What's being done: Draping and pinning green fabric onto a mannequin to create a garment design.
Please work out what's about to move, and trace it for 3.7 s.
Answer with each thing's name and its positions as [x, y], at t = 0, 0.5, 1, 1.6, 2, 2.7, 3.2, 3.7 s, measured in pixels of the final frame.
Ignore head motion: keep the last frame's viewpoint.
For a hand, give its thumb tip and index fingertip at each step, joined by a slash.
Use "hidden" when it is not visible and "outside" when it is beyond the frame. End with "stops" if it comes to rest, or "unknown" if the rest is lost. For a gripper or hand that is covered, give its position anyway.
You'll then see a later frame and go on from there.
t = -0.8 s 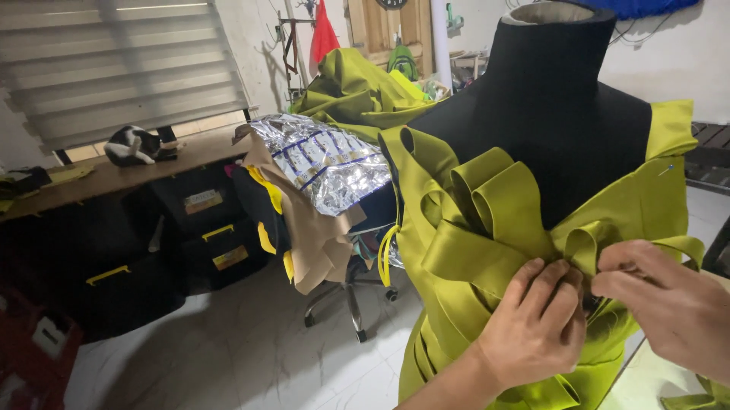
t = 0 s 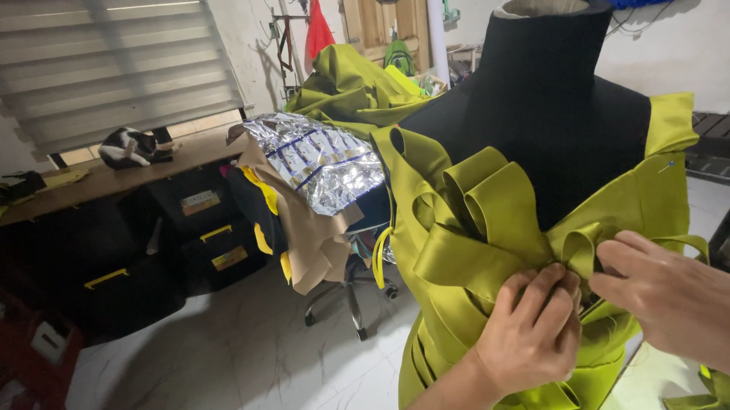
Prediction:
left hand: [568, 311]/[570, 299] [571, 297]/[574, 289] [569, 296]/[573, 288] [573, 291]/[571, 306] [570, 290]/[573, 296] [566, 286]/[569, 296] [569, 292]/[570, 286] [556, 304]/[564, 293]
right hand: [635, 286]/[614, 300] [627, 286]/[614, 300] [618, 294]/[610, 298] [617, 289]/[604, 291] [611, 286]/[598, 289] [613, 281]/[607, 299] [592, 310]/[593, 290] [577, 293]/[585, 276]

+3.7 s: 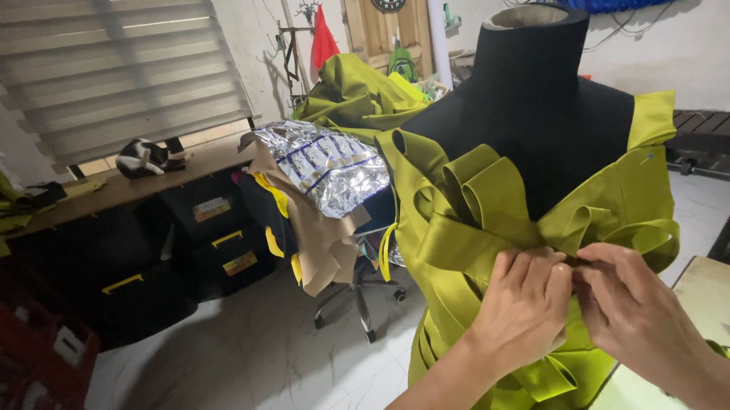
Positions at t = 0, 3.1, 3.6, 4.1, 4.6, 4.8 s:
looped green fabric strip: [589, 233] [596, 258] [594, 257] [590, 258] [584, 252] [588, 251]
left hand: [550, 291]/[556, 280] [565, 271]/[576, 263] [566, 272]/[572, 260] [569, 268]/[566, 269] [544, 276]/[562, 261] [551, 275]/[565, 262]

